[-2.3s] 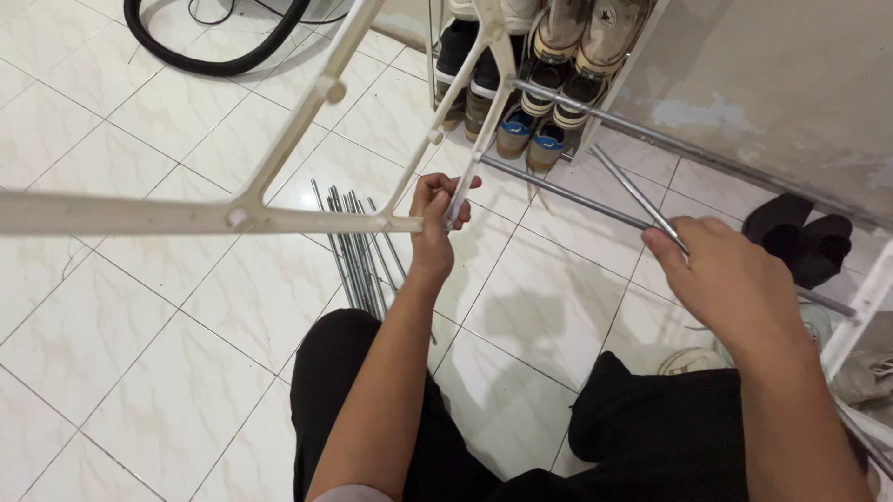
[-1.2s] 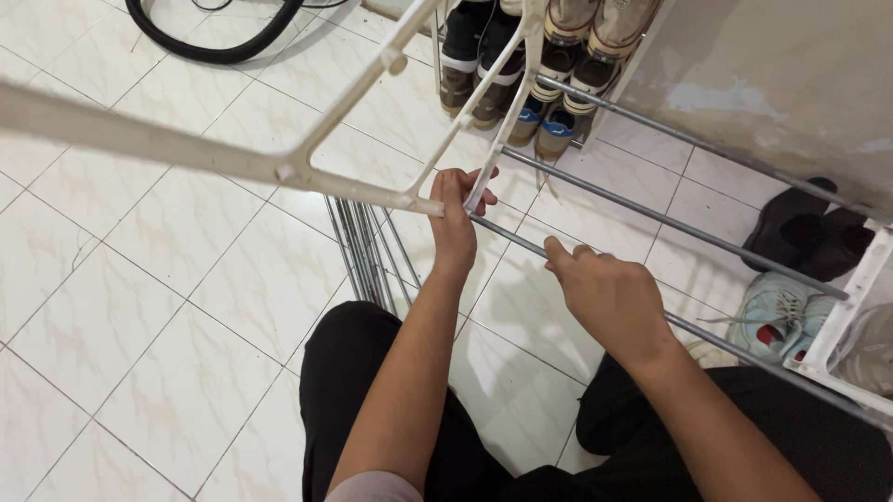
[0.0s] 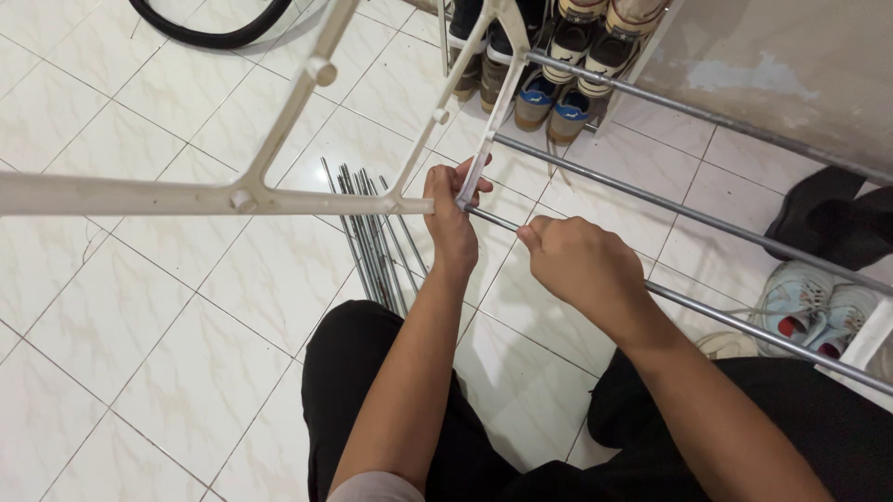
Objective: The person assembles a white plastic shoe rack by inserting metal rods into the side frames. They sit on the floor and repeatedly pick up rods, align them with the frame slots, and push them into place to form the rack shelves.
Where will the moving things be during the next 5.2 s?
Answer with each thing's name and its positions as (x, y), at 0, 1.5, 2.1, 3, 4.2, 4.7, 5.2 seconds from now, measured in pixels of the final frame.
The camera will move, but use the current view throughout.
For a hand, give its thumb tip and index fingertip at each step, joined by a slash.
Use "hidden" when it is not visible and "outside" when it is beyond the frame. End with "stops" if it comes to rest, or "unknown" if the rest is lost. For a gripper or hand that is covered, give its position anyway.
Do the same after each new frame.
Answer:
white plastic shoe rack frame: (684, 211) (673, 210) (680, 217) (678, 214) (630, 211) (613, 207) (628, 175)
silver metal rod: (670, 296) (661, 289) (675, 291) (663, 284) (628, 278) (633, 296) (633, 259)
left hand: (436, 167)/(458, 182) (432, 177)/(451, 192) (461, 183)/(479, 197) (464, 174)/(484, 185) (422, 177)/(438, 189) (425, 178)/(451, 171) (396, 180)/(416, 185)
right hand: (522, 232)/(539, 245) (504, 232)/(506, 232) (505, 227)/(514, 240) (496, 220)/(508, 230) (486, 234)/(503, 248) (485, 243)/(507, 245) (628, 341)/(650, 353)

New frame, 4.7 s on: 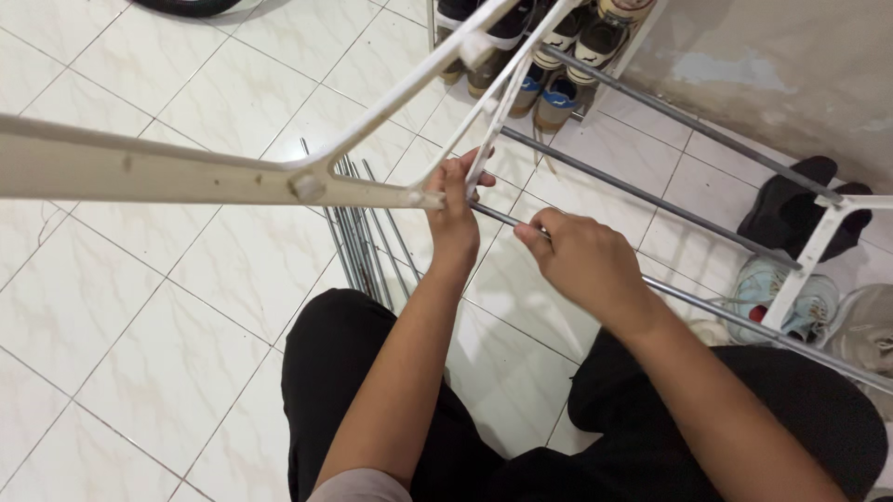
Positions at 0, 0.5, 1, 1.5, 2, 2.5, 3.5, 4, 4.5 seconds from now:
white plastic shoe rack frame: (649, 199) (659, 167) (684, 140) (667, 139) (638, 158) (594, 145) (520, 200) (528, 195) (538, 186)
silver metal rod: (670, 290) (659, 253) (692, 224) (665, 219) (616, 229) (565, 217) (518, 270) (525, 264) (536, 256)
left hand: (453, 160)/(478, 154) (419, 161)/(439, 167) (429, 142)/(446, 149) (439, 133)/(421, 140) (455, 168)/(386, 162) (649, 257)/(686, 211) (692, 276)/(662, 272) (700, 269)/(669, 265) (707, 266)/(674, 263)
right hand: (517, 231)/(537, 234) (653, 335)/(673, 347) (874, 223)/outside (884, 265)/(862, 261) (812, 238)/(806, 254) (777, 240)/(771, 255) (748, 243)/(697, 264) (745, 236)/(702, 263) (781, 243)/(721, 258)

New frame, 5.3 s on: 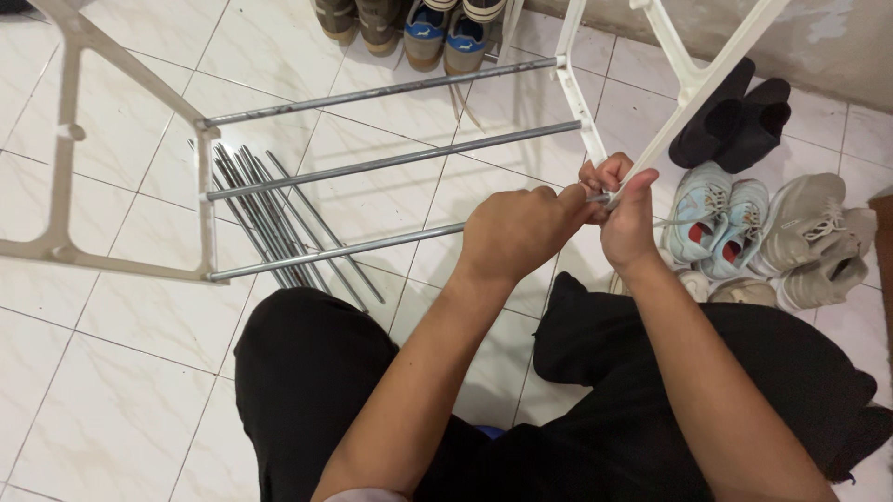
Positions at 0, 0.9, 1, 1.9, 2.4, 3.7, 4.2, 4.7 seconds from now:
white plastic shoe rack frame: (393, 162) (386, 160) (392, 165) (404, 144) (390, 154) (368, 168) (358, 146) (375, 151)
silver metal rod: (412, 237) (407, 242) (412, 247) (418, 222) (409, 236) (385, 226) (383, 235) (397, 237)
left hand: (582, 208)/(561, 208) (585, 210)/(569, 202) (581, 206)/(572, 198) (549, 206)/(498, 225) (548, 213)/(498, 237) (522, 203)/(477, 220) (532, 209)/(481, 230) (532, 212)/(484, 231)
right hand: (660, 174)/(611, 190) (654, 183)/(610, 194) (621, 180)/(607, 192) (625, 157)/(614, 184) (608, 169)/(608, 190) (576, 152)/(579, 176) (586, 163)/(595, 185) (582, 164)/(591, 186)

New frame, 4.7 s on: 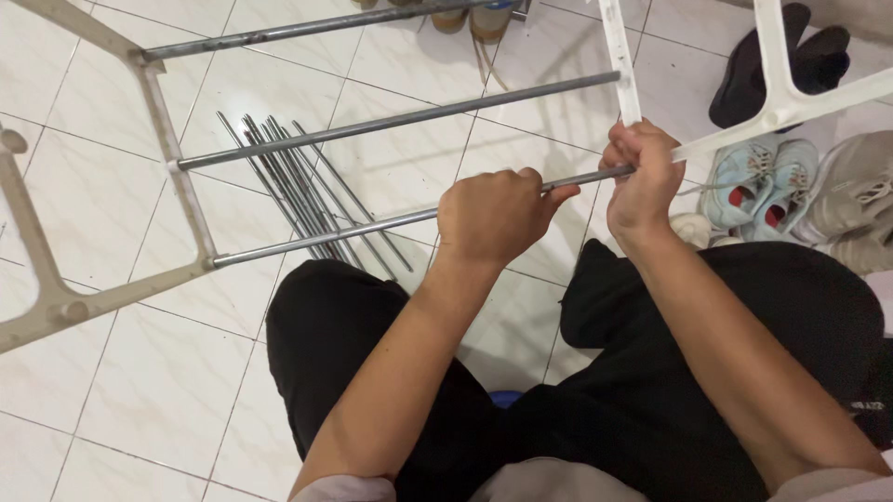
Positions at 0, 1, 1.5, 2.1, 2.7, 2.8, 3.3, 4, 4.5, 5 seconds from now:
white plastic shoe rack frame: (402, 119) (456, 123) (507, 138) (518, 147) (504, 154) (504, 153) (515, 150) stops
silver metal rod: (426, 215) (465, 191) (512, 190) (515, 189) (501, 198) (499, 195) (508, 186) stops
silver metal rod: (353, 197) (353, 197) (353, 197) (353, 197) (353, 197) (353, 197) (353, 197) (327, 171) (330, 172) (389, 163)
left hand: (575, 190)/(519, 209) (580, 188)/(531, 197) (455, 201)/(457, 194) (406, 183)/(371, 160) (406, 192)/(380, 167) (404, 200)/(380, 178) (357, 268)/(355, 252) (348, 264)/(343, 260) (343, 265)/(337, 262) (352, 242)/(327, 210)
right hand: (633, 135)/(641, 160) (693, 110)/(697, 105) (680, 128)/(669, 154) (647, 170)/(636, 183) (601, 203)/(613, 215) (590, 203)/(616, 212) (493, 222)/(504, 223) (398, 255)/(410, 243) (418, 227)/(426, 223) (483, 155)/(508, 135)

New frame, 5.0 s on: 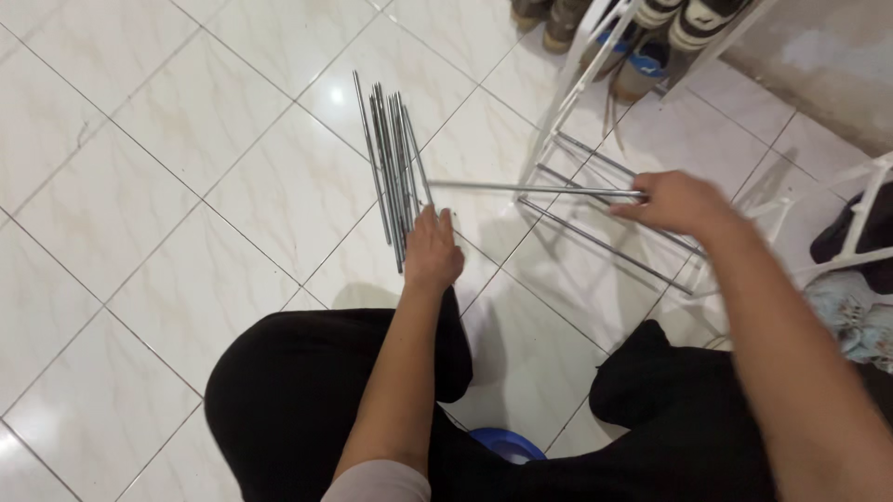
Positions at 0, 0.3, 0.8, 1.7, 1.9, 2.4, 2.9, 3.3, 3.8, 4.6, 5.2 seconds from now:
white plastic shoe rack frame: (618, 209) (618, 209) (618, 209) (618, 209) (616, 226) (619, 221) (616, 228) (614, 225) (614, 227) (615, 248) (614, 257)
silver metal rod: (604, 245) (604, 245) (604, 245) (604, 245) (600, 264) (602, 261) (604, 268) (601, 264) (604, 272) (604, 291) (607, 301)
silver metal rod: (537, 188) (648, 232) (814, 320) (650, 277) (639, 260) (643, 250) (644, 240) (656, 247) (667, 270) (684, 288) (667, 305)
left hand: (450, 243)/(442, 207) (494, 227)/(477, 221) (618, 248)/(605, 240) (505, 210)/(495, 176) (512, 203)/(507, 182) (514, 196)/(511, 181) (506, 211)/(500, 197) (505, 216)/(491, 213) (517, 201)/(512, 182) (522, 221)/(515, 207) (514, 242)/(499, 230)
right hand: (608, 213)/(636, 203) (733, 228)/(772, 235) (625, 258)/(631, 244) (553, 227)/(559, 226) (540, 221)/(551, 220) (540, 220)/(549, 211) (540, 225)/(546, 219) (540, 227)/(545, 222) (547, 220)/(552, 221) (546, 237)/(552, 231) (530, 245)/(531, 252)

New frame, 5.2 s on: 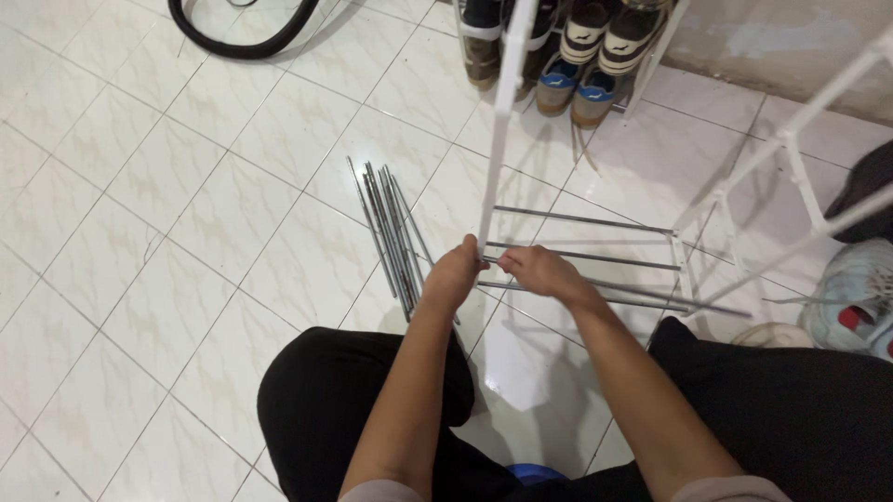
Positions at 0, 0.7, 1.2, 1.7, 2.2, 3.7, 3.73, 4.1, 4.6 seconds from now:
silver metal rod: (614, 287) (612, 270) (597, 293) (606, 286) (608, 281) (602, 292) (601, 291) (591, 275) (595, 281)
right hand: (502, 264)/(509, 270) (496, 260)/(507, 264) (493, 253)/(500, 265) (502, 264)/(517, 261) (501, 249)/(513, 264) (493, 253)/(503, 269) (493, 253)/(503, 266) (498, 261)/(510, 245) (511, 259)/(521, 262)

